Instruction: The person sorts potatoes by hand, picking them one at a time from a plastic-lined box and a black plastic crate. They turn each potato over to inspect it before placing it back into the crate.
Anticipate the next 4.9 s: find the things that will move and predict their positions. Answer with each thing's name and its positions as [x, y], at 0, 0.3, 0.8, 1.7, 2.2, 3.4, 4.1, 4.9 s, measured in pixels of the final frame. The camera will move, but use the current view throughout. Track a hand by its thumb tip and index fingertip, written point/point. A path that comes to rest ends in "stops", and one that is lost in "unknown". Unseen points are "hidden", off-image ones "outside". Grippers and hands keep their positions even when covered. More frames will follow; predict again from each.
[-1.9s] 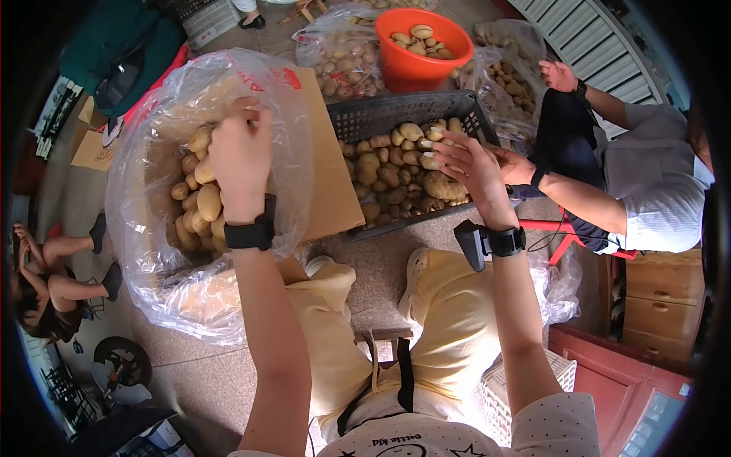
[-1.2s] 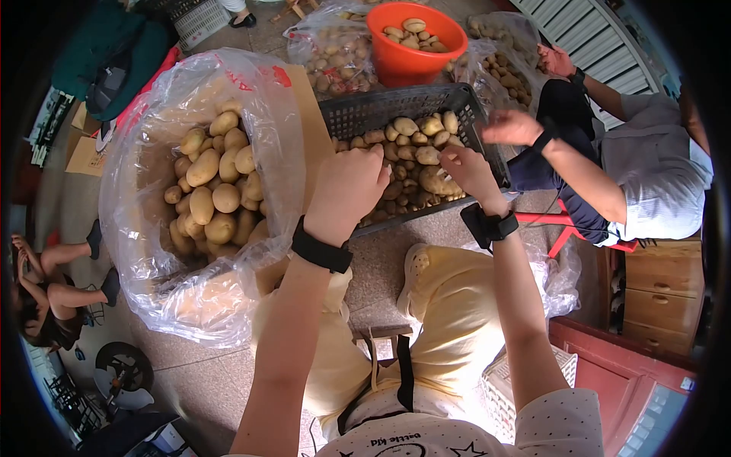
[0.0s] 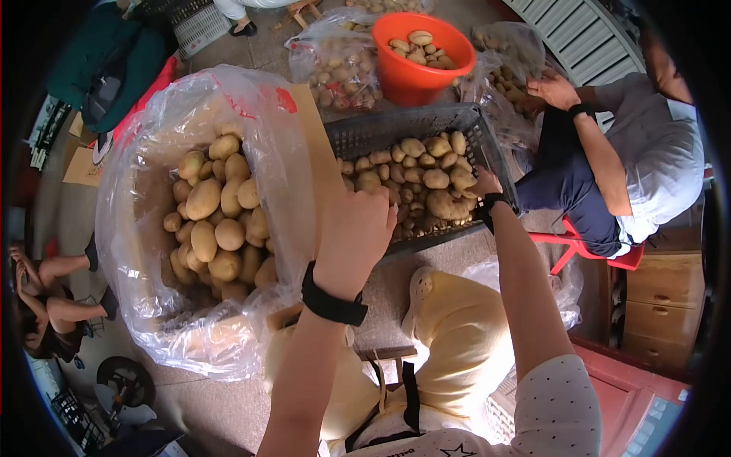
large oblong potato: [463, 179] [463, 179] [461, 177] [463, 189] [446, 178] [406, 213] [411, 213] [413, 196]
left hand: [393, 210]/[380, 206] [388, 202]/[377, 196] [386, 202]/[375, 196] [385, 201]/[375, 192] [364, 199]/[351, 194] [351, 192]/[343, 181] [333, 191]/[323, 175] [334, 191]/[325, 176]
right hand: [465, 191]/[476, 165] [458, 194]/[472, 168] [455, 192]/[470, 174] [455, 185]/[473, 175] [465, 168]/[449, 167] [427, 200]/[404, 207] [429, 202]/[411, 198] [444, 188]/[418, 185]

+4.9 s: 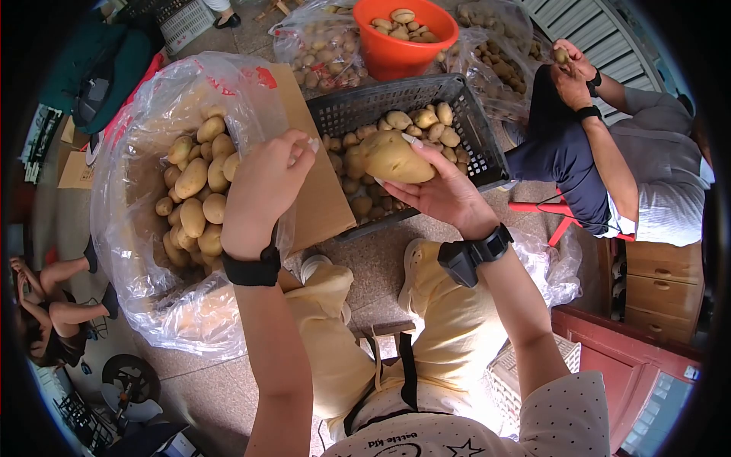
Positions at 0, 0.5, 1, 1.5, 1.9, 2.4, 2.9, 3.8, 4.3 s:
large oblong potato: [394, 159] [387, 165] [403, 147] [401, 149] [403, 149] [398, 151] [395, 150] [385, 150] [363, 142]
left hand: [309, 151]/[302, 140] [308, 150]/[299, 140] [309, 150]/[298, 141] [309, 151]/[299, 139] [306, 151]/[299, 140] [309, 144]/[300, 134] [318, 139]/[307, 132] [398, 182]/[364, 130] [382, 173]/[347, 137]
right hand: [419, 141]/[396, 144] [401, 163]/[386, 150] [433, 127]/[385, 151] [434, 128]/[385, 148] [438, 123]/[378, 149] [429, 131]/[376, 149] [421, 136]/[381, 145] [392, 153]/[370, 162] [399, 145]/[372, 159]

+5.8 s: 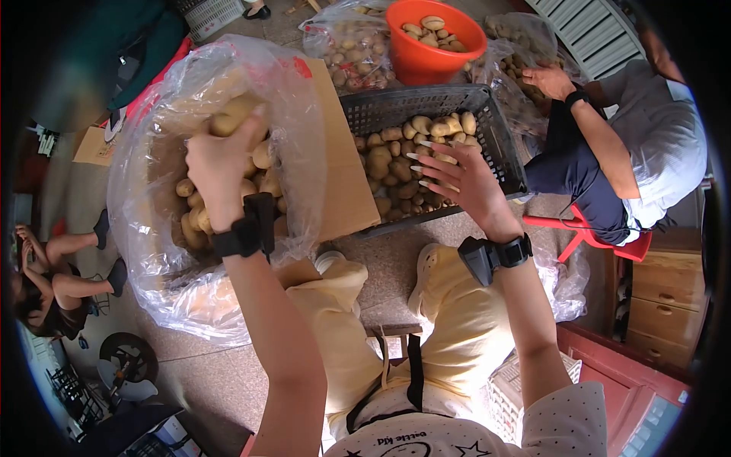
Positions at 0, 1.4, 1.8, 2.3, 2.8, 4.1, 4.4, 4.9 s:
large oblong potato: [236, 118] [210, 129] stops
left hand: [260, 116]/[230, 123] [274, 112]/[272, 95] [256, 293]/[291, 239] outside/[241, 447] outside/[181, 426] outside/[158, 415] outside/[165, 421] outside/[235, 425]
right hand: [462, 145]/[431, 148] [498, 144]/[479, 151] [504, 152]/[490, 158] [477, 149]/[474, 155] [478, 151]/[474, 156] [479, 151]/[474, 155] [483, 135]/[476, 142] [484, 125]/[474, 133]

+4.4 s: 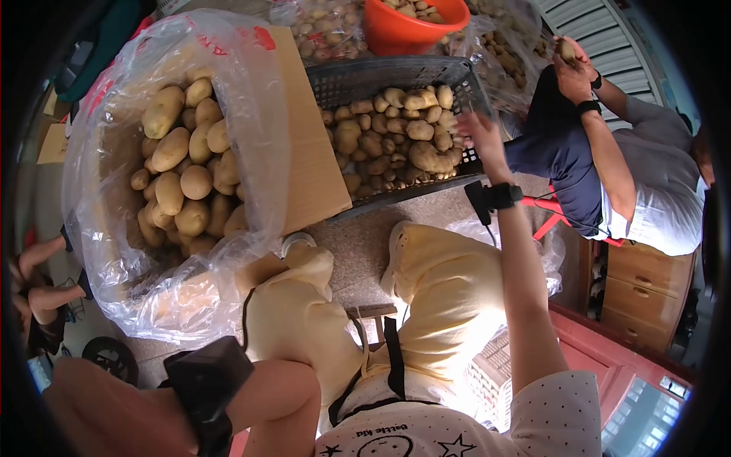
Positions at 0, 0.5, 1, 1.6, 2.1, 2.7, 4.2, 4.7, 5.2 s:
medium yellow potato: [415, 101] [415, 101] [415, 101] [415, 101] [415, 101] [412, 102] [418, 91] [428, 119] [409, 152]
right hand: [466, 111]/[457, 118] [475, 101]/[461, 110] [483, 103]/[466, 108] [464, 96]/[454, 95] [416, 105]/[416, 87] [414, 108]/[415, 93] [430, 83]/[414, 93] [446, 107]/[416, 108] [421, 134]/[398, 135]

